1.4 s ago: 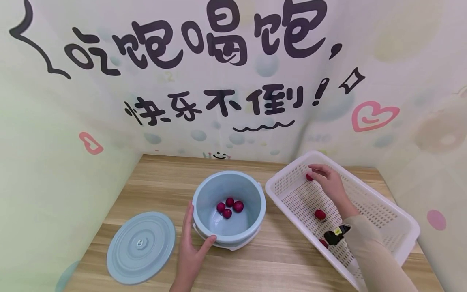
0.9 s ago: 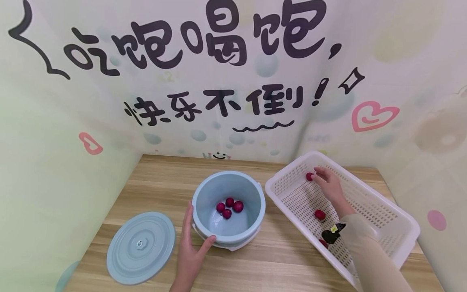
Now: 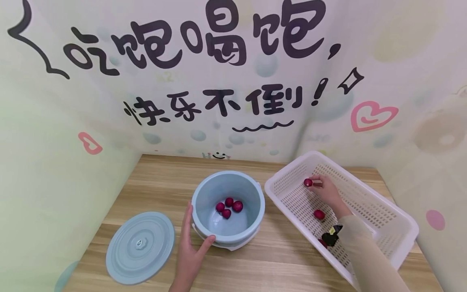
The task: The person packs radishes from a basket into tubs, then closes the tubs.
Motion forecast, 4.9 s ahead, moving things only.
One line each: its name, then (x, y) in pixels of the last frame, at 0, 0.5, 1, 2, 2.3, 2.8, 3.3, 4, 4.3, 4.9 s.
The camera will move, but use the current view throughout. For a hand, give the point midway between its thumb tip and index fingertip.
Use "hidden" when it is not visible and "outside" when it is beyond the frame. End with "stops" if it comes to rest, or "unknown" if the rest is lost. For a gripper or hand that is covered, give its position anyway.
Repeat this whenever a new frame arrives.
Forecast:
red radish: (308, 182) (308, 186) (308, 183) (300, 176) (294, 175) (284, 176) (273, 180) (260, 188) (257, 191) (211, 219)
right hand: (308, 184) (308, 186) (308, 180) (300, 175) (294, 175) (284, 176) (273, 180) (259, 188) (257, 191) (263, 187)

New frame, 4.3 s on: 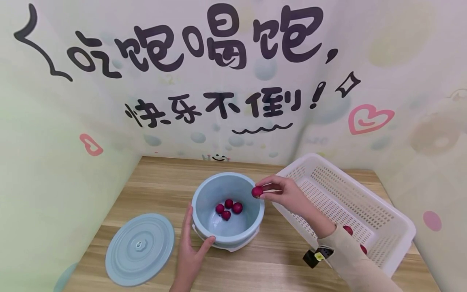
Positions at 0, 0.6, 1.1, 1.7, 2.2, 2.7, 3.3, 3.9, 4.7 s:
red radish: (257, 191) (212, 220) stops
right hand: (257, 192) (263, 188) (277, 184) (290, 184) (302, 184) (310, 187) (312, 205) (315, 215) (310, 210)

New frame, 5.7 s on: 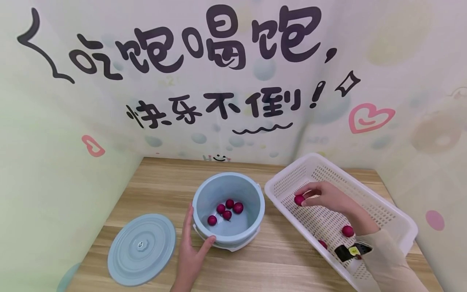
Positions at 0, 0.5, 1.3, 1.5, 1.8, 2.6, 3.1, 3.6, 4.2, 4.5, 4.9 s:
red radish: (299, 200) (287, 197) (266, 197) (262, 196) (260, 195) (250, 223) stops
right hand: (298, 200) (284, 197) (263, 196) (260, 196) (257, 195) (256, 193) (267, 194) (285, 196) (306, 201) (313, 217) (317, 237)

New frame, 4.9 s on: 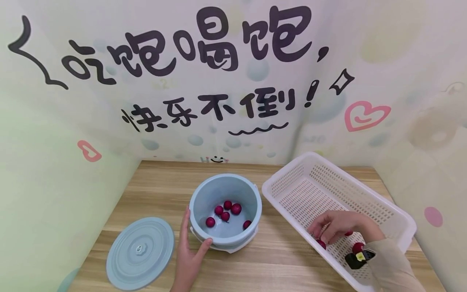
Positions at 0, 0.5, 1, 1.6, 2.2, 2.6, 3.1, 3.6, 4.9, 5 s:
red radish: (321, 243) (321, 242) (318, 240) (312, 228) (306, 214) (296, 205) (278, 200) (262, 200) (222, 227) (222, 227)
right hand: (315, 237) (317, 242) (315, 240) (311, 227) (305, 213) (295, 204) (277, 199) (260, 199) (271, 196) (274, 196)

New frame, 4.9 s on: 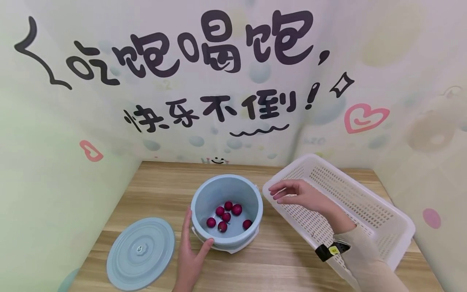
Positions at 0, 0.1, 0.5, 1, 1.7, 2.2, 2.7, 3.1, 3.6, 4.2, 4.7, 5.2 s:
red radish: (347, 231) (347, 231) (347, 231) (347, 231) (347, 231) (347, 231) (346, 231) (346, 230) (339, 224) (322, 211) (308, 203) (289, 198)
right hand: (272, 196) (275, 196) (287, 196) (306, 194) (332, 203) (340, 225) (346, 230) (345, 229) (337, 223) (322, 210) (307, 202) (289, 196)

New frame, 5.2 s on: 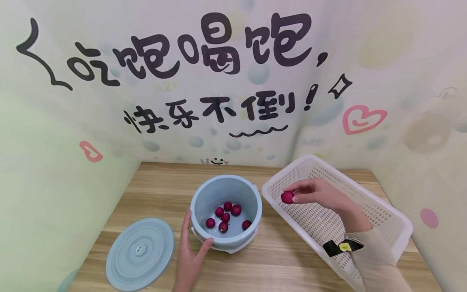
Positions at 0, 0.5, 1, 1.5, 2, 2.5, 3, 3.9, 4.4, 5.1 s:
red radish: (287, 197) (269, 197) (231, 218) stops
red radish: (358, 249) (358, 249) (358, 249) (358, 249) (358, 249) (358, 249) (358, 249) (345, 254) (338, 250) (341, 238)
right hand: (288, 196) (269, 195) (262, 195) (281, 196) (307, 198) (324, 205) (339, 218) (341, 253) (334, 246) (339, 235)

